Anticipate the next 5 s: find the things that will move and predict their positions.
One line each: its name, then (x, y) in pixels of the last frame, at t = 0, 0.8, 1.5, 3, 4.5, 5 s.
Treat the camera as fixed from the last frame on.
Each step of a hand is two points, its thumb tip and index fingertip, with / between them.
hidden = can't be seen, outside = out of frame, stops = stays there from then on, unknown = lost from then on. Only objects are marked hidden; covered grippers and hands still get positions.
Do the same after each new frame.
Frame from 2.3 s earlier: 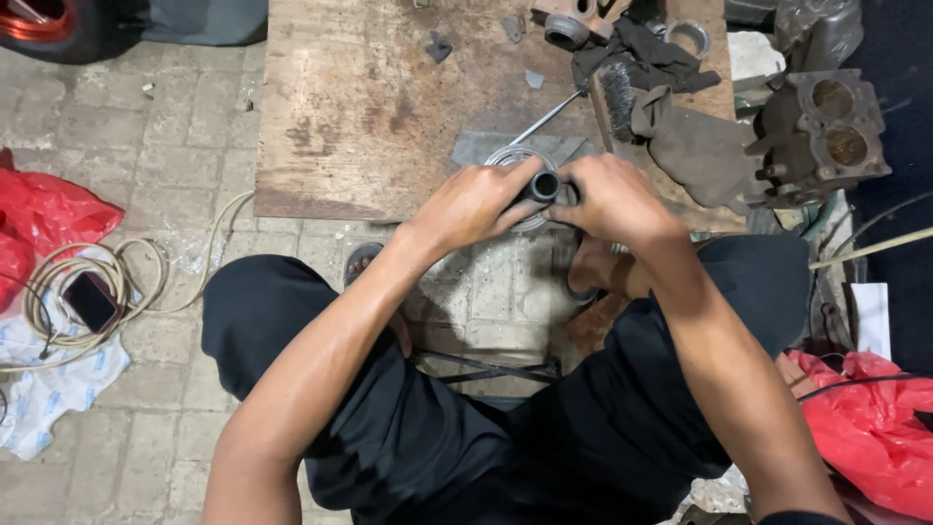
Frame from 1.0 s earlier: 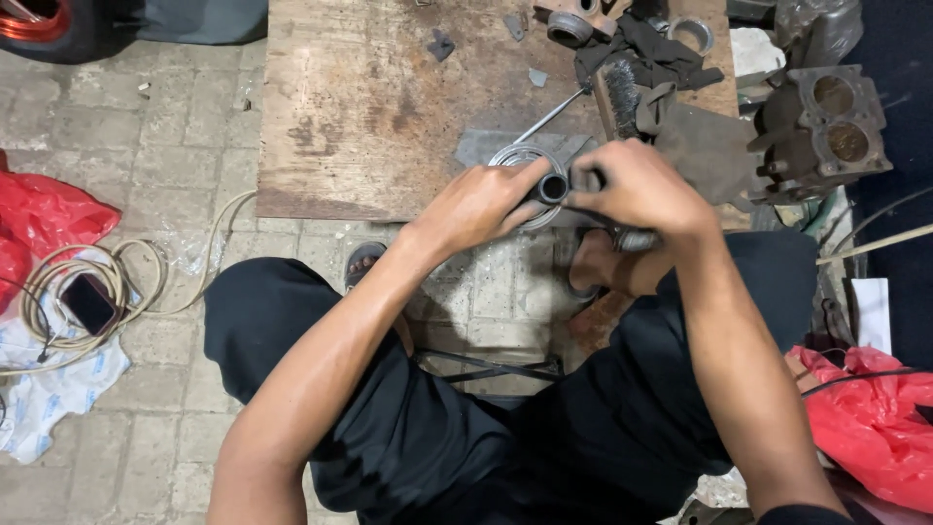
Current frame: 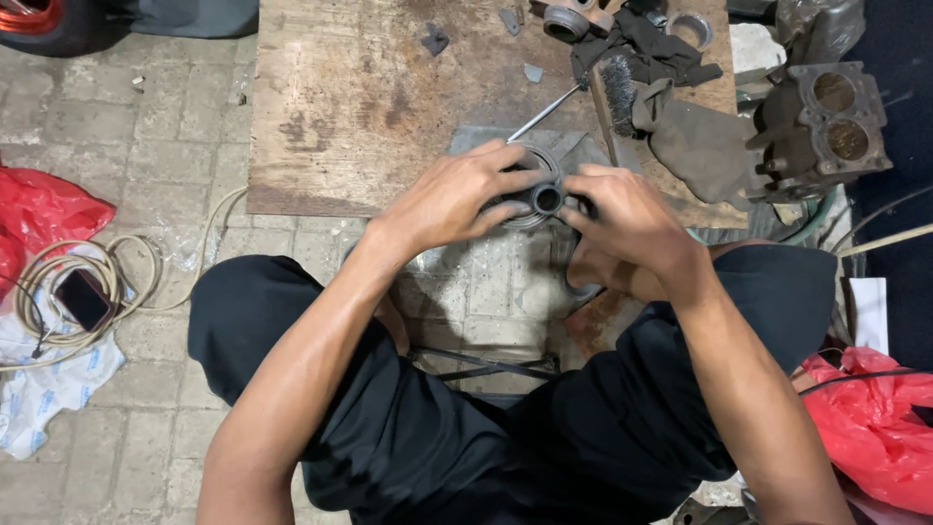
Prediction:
left hand: (517, 203)/(538, 179) (512, 183)/(519, 154) (521, 197)/(535, 177) stops
right hand: (564, 218)/(568, 203) (562, 214)/(573, 205) (562, 220)/(565, 198) (545, 215)/(558, 204) (541, 219)/(557, 195) (557, 214)/(567, 191)

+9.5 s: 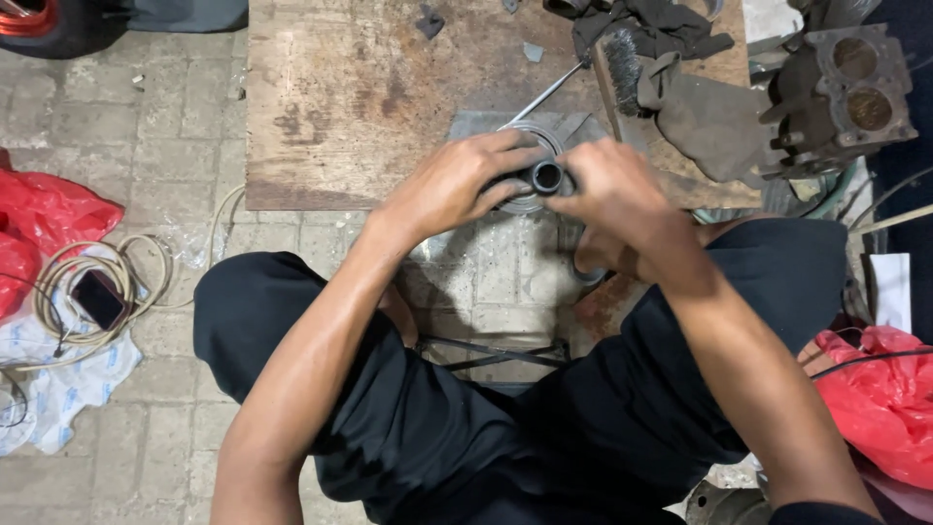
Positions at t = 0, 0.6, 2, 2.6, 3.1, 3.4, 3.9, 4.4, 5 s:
right hand: (550, 205)/(562, 170) (546, 209)/(566, 181) (559, 205)/(566, 181) (543, 205)/(560, 167) (555, 203)/(564, 179) (535, 209)/(556, 171) (536, 207)/(560, 168) (551, 217)/(571, 179) (544, 207)/(574, 192)

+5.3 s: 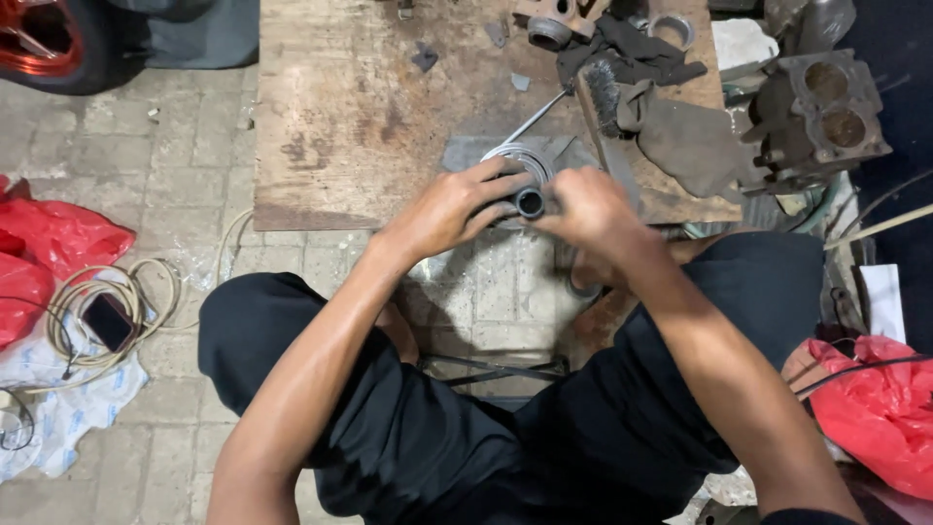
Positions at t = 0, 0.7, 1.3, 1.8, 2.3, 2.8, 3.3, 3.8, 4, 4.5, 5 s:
small dark piece of sandpaper: (551, 206) (550, 204) (550, 203) (552, 205) (559, 201) (567, 197) (577, 192) (577, 190) (583, 191) (567, 211) (560, 204)
right hand: (534, 232)/(549, 196) (510, 229)/(545, 211) (531, 232)/(552, 212) (530, 231)/(556, 211) (532, 235)/(559, 221) (522, 233)/(553, 221) (557, 204)/(589, 220) (554, 205)/(578, 207) (562, 207)/(592, 209) (544, 229)/(553, 220) (535, 227)/(555, 222)

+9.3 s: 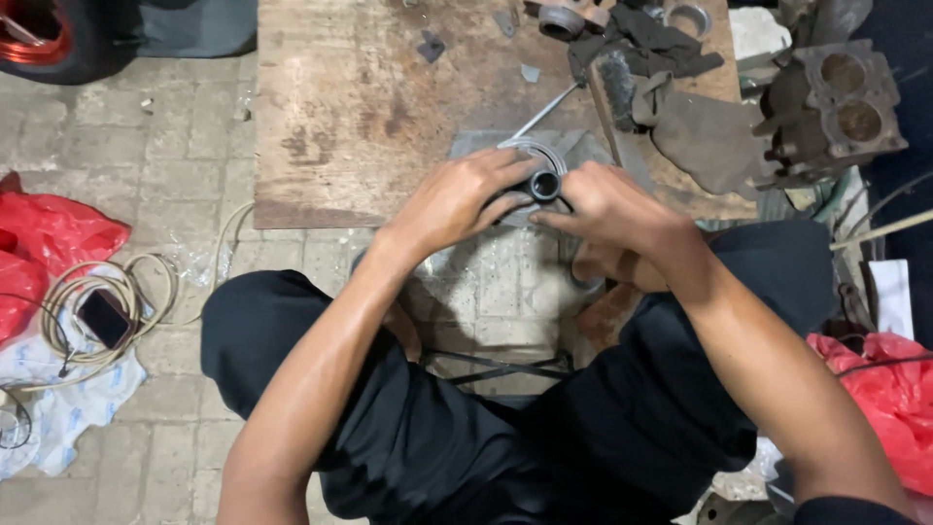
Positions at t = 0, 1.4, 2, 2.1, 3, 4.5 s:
right hand: (538, 220)/(574, 209) (542, 218)/(573, 208) (540, 219)/(568, 203) (532, 220)/(554, 204) (543, 225)/(561, 206) (544, 226)/(562, 215)

